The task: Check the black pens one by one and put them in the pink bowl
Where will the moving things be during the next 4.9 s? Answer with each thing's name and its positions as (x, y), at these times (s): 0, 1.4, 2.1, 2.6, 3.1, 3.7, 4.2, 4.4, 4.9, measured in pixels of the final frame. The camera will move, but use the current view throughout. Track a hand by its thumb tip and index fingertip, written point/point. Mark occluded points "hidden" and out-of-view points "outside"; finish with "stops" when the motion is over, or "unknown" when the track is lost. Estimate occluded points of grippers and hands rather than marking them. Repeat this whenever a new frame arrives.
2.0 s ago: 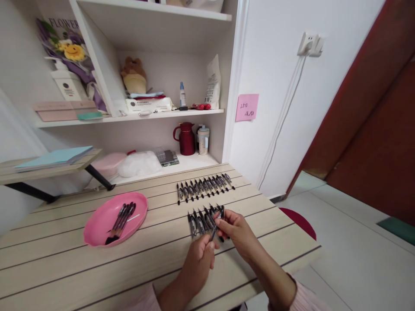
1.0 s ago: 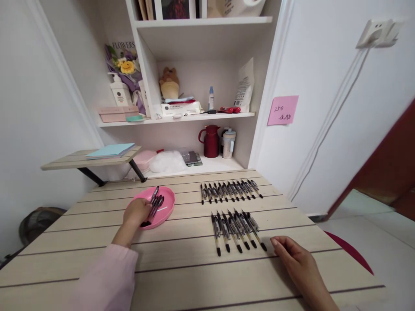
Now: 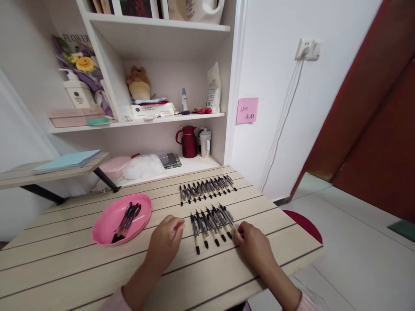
black pen: (230, 222) (213, 234) stops
left hand: (184, 227)/(187, 226) (215, 246)/(217, 255) stops
right hand: (239, 231)/(241, 236) (230, 218)/(229, 217) (220, 219)/(220, 220) (219, 219)/(218, 221) (219, 221)/(219, 223) (221, 219)/(220, 220) (220, 222)/(219, 221) stops

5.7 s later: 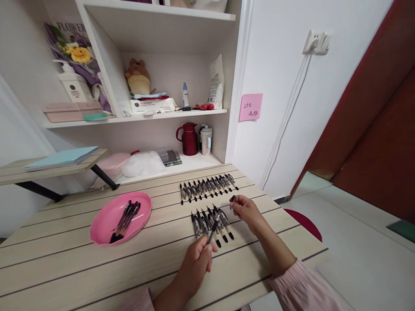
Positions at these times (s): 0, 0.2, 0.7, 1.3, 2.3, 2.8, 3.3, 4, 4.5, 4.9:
black pen: (211, 234) (211, 235) (212, 235) (210, 234) (126, 211) (124, 219) hidden hidden hidden hidden
black pen: (227, 228) (227, 228) (227, 228) (227, 228) (227, 228) (222, 228) (216, 220) (202, 237) (213, 244) (216, 243)
clear pen cap with black clip: (232, 200) (230, 202) (221, 213) (216, 218) hidden hidden hidden hidden hidden hidden
left hand: (214, 246)/(215, 253) (213, 246)/(215, 253) (213, 246)/(215, 253) (212, 245)/(214, 255) (126, 219)/(125, 224) (160, 218)/(161, 215) (208, 229)/(207, 226) (205, 233)/(209, 240) (218, 248)/(220, 252) (220, 254)/(223, 258)
right hand: (229, 204)/(230, 205) (229, 202)/(227, 200) (218, 214)/(219, 216) (211, 223)/(216, 226) (241, 233)/(241, 240) (231, 233)/(234, 237) (224, 235)/(226, 243) (229, 223)/(230, 225) (239, 232)/(237, 230) (225, 213)/(224, 214)

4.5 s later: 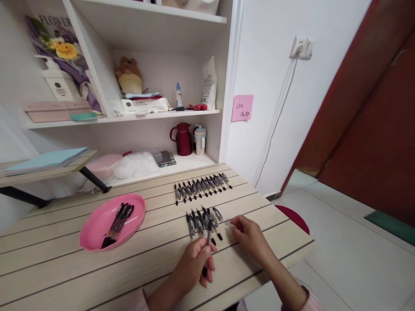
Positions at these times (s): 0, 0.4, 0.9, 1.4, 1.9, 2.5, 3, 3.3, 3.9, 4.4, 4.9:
clear pen cap with black clip: hidden hidden hidden hidden hidden hidden hidden hidden (217, 214) (222, 208) (216, 201)
right hand: (234, 229)/(231, 228) (219, 212)/(218, 213) (219, 212)/(218, 215) (216, 217)/(217, 221) (218, 217)/(214, 219) (218, 217)/(215, 220) (216, 224)/(219, 225) (217, 221)/(220, 224) (220, 204)/(220, 204) (222, 211)/(222, 210) (215, 200)/(217, 200)

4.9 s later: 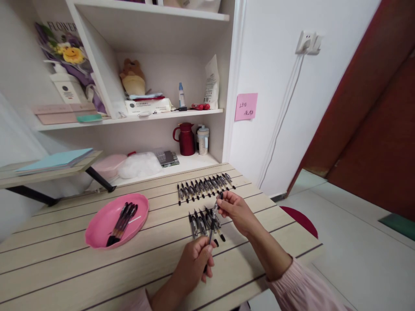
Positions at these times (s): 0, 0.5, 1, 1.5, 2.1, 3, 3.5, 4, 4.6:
black pen: (210, 238) (210, 238) (208, 234) (142, 210) (132, 210) (131, 219) stops
black pen: (220, 230) (220, 230) (220, 230) (220, 230) (220, 230) (197, 230) (196, 246) (210, 237) (211, 236)
clear pen cap with black clip: (219, 201) (216, 211) (213, 217) (151, 200) hidden hidden hidden hidden hidden
left hand: (212, 247)/(217, 249) (212, 247)/(216, 248) (209, 245)/(214, 247) (139, 218)/(140, 218) (137, 214)/(134, 215) (199, 225)/(200, 227) (198, 231)/(201, 237) (209, 242)/(212, 249) (210, 242)/(213, 249)
right hand: (217, 201)/(219, 201) (212, 213)/(212, 212) (208, 220)/(209, 221) (235, 226)/(235, 232) (228, 233)/(231, 241) (212, 245)/(214, 249) (222, 226)/(220, 220) (224, 217)/(224, 216) (220, 218)/(219, 218)

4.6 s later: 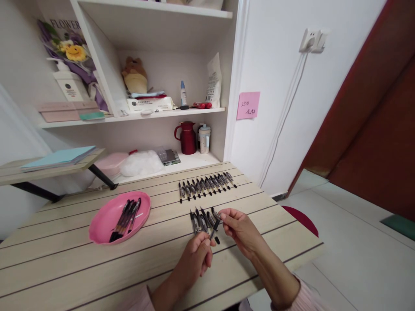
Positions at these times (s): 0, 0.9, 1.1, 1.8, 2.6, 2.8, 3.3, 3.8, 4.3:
black pen: (213, 232) (211, 230) (211, 230) (210, 228) (201, 234) (201, 234) (204, 230) stops
left hand: (211, 239)/(214, 246) (210, 238)/(213, 241) (210, 238)/(213, 243) (210, 239)/(212, 242) (200, 231)/(206, 238) (200, 231)/(206, 237) (205, 234)/(208, 239) stops
right hand: (221, 215)/(221, 216) (219, 212)/(213, 209) (218, 212)/(212, 213) (215, 212)/(211, 215) (212, 202)/(209, 209) (207, 207)/(204, 210) (208, 209)/(212, 218) (208, 209)/(209, 215) (208, 210)/(209, 213)

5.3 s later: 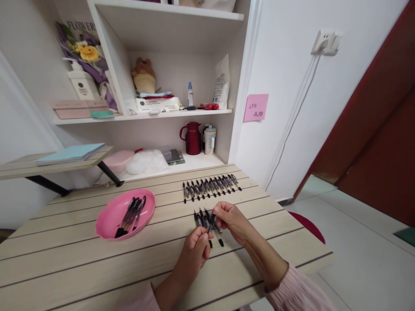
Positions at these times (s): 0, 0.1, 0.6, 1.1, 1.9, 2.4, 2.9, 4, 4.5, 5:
black pen: (209, 229) (209, 227) (206, 226) (205, 225) (208, 224) (207, 224) (137, 200) (132, 213) stops
black pen: (218, 236) (218, 236) (218, 236) (218, 236) (218, 236) (218, 236) (218, 236) (198, 231) (199, 250) (212, 237)
clear pen cap with black clip: hidden hidden hidden (222, 207) (212, 210) (212, 212) (140, 193) hidden hidden hidden
left hand: (210, 234)/(212, 239) (209, 234)/(212, 238) (207, 231)/(210, 236) (206, 231)/(208, 235) (207, 233)/(209, 238) (207, 235)/(210, 239) (137, 206)/(136, 215) (201, 223)/(204, 226) (205, 239)/(209, 243) (213, 246)/(215, 252)
right hand: (213, 207)/(215, 215) (216, 205)/(212, 211) (216, 200)/(214, 204) (224, 210)/(223, 208) (209, 212)/(210, 208) (208, 215)/(208, 212) (228, 218)/(231, 225) (213, 244)/(215, 250) (229, 235)/(223, 228) (224, 216)/(223, 216)

